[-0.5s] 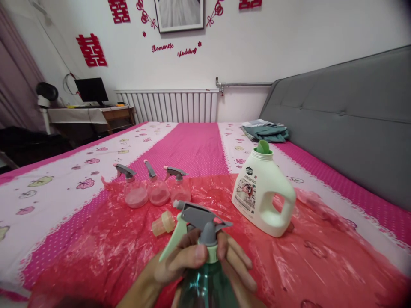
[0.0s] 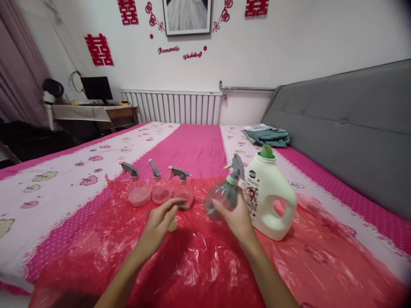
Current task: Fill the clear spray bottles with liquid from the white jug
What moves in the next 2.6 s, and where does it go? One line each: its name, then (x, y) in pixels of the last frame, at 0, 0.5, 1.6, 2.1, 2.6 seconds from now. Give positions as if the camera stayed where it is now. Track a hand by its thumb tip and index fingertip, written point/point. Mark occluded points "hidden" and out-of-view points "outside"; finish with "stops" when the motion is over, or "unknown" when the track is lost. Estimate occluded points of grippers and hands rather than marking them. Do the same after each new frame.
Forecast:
green spray bottle: (222, 197) (210, 186) (228, 181) stops
clear pink spray bottle: (183, 194) (183, 194) (184, 196) (218, 249) (215, 260)
gray and pink spray head: (180, 174) (180, 174) hidden hidden (226, 218)
left hand: (182, 206)/(187, 204) (141, 226)/(148, 226) (186, 178)/(190, 183) (225, 215)/(244, 226) (211, 221)/(213, 204)
right hand: (212, 199)/(223, 185) (212, 185)/(219, 179) (244, 259)/(249, 231) unknown

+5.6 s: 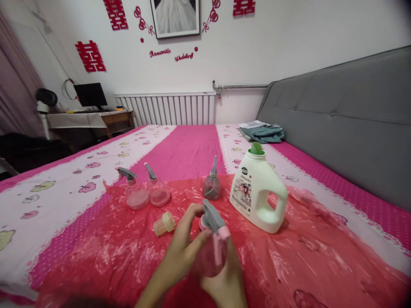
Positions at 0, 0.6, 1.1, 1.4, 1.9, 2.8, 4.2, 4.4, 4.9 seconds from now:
clear pink spray bottle: (211, 254) (210, 250) (220, 249) (227, 252) (226, 253) (195, 235) (160, 195) (162, 192) (165, 195)
gray and pink spray head: (214, 220) (170, 182) (143, 171) (198, 192) (196, 212) hidden (196, 212) stops
white jug with green spout: (258, 191) (258, 191) (258, 191) (258, 191) (258, 191) (258, 191) (253, 228) (251, 224) (253, 226)
left hand: (210, 225)/(211, 215) (179, 184)/(177, 180) (158, 172)/(160, 170) (191, 196)/(192, 195) (194, 207)/(192, 200) (202, 253)/(177, 218) (150, 208)/(146, 186) (150, 205)/(144, 181) (153, 200)/(149, 178)
right hand: (197, 264)/(216, 232) (202, 266)/(218, 232) (208, 261)/(226, 233) (214, 260)/(233, 234) (214, 263)/(233, 236) unknown

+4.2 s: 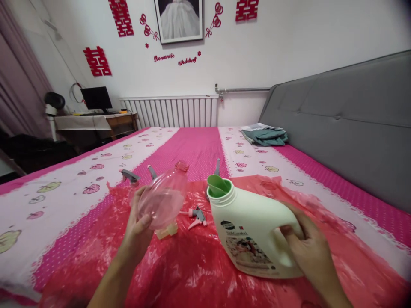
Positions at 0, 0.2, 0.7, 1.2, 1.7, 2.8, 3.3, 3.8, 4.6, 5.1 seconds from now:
clear pink spray bottle: (163, 198) (166, 195) (169, 198) (169, 189) (170, 185) (172, 179) (173, 177) (175, 174) (180, 171) (189, 169)
left hand: (154, 211)/(150, 189) (154, 208)/(148, 184) (157, 204)/(153, 181) (159, 190)/(160, 168) (161, 187)/(163, 163) (167, 180)/(172, 158) (168, 177)/(173, 156) (171, 176)/(176, 155) (173, 179)/(182, 152) (183, 175)/(190, 149)
right hand: (278, 220)/(276, 206) (274, 213)/(271, 200) (275, 211)/(268, 197) (274, 211)/(268, 197) (273, 210)/(267, 197) (274, 211)/(267, 197) (273, 212)/(267, 197) (274, 212)/(268, 198) (274, 214)/(267, 200) (274, 215)/(268, 201)

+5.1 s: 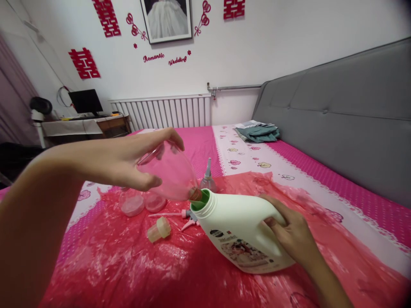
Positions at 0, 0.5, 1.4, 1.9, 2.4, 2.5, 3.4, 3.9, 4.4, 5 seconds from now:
clear pink spray bottle: (171, 172) (179, 169) (190, 163) (152, 194) (147, 251) (155, 251) (194, 255) (225, 250) (220, 248) (219, 248)
gray and pink spray head: (191, 216) (191, 216) (191, 216) (191, 216) (191, 216) (191, 216) (191, 216) (191, 216) (180, 205) (156, 177)
white jug with green spout: (243, 232) (242, 232) (251, 231) (270, 228) (267, 195) (256, 200) stops
left hand: (163, 179)/(173, 152) (170, 179)/(185, 150) (193, 156)/(194, 135) (141, 192)/(138, 182) (142, 259)/(129, 229) (160, 263)/(143, 230) (194, 276)/(179, 237) (196, 245)/(200, 224) unknown
right hand: (262, 213)/(257, 198) (262, 213)/(257, 199) (270, 213)/(266, 200) (290, 214)/(288, 210) (291, 201)/(300, 196) (279, 200)/(289, 195) (272, 225)/(314, 205) (216, 255)/(230, 230) (213, 258)/(226, 231) (213, 256)/(225, 230)

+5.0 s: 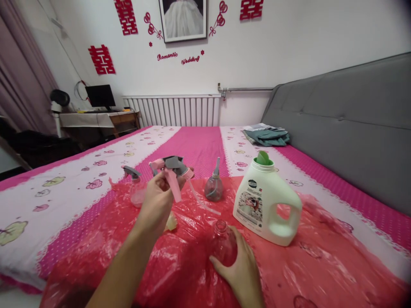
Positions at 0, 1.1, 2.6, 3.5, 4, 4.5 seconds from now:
gray and pink spray head: (172, 169) (212, 215) (219, 219) (219, 214) (216, 213) (220, 212)
left hand: (193, 172)/(186, 169) (220, 222)/(219, 215) (225, 223)/(226, 219) (223, 223)/(220, 216) (222, 220)/(225, 220) (223, 219)/(226, 221)

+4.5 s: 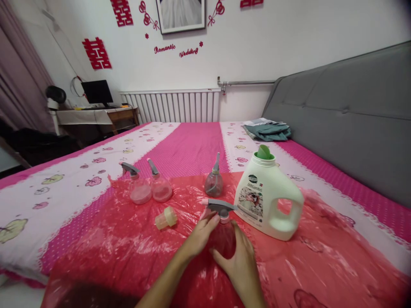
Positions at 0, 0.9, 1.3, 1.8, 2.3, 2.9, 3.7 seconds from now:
left hand: (222, 215)/(225, 216) (230, 249)/(223, 219) (231, 244)/(228, 219) (232, 247)/(230, 222) stops
right hand: (216, 246)/(229, 222) (222, 214)/(222, 212) (220, 214)/(221, 213) (218, 219)/(225, 216) (217, 220)/(225, 218) (220, 224)/(227, 213) (220, 220)/(222, 217)

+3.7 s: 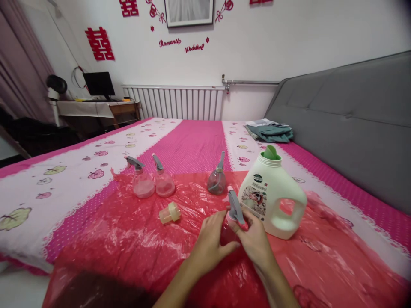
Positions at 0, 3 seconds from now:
clear pink spray bottle: (230, 233) (200, 182)
gray and pink spray head: (234, 206) (195, 164)
clear pink spray bottle: (164, 183) (187, 196)
left hand: (237, 243)/(234, 215) (178, 173)/(173, 173)
right hand: (226, 216)/(227, 213) (231, 277)/(236, 239)

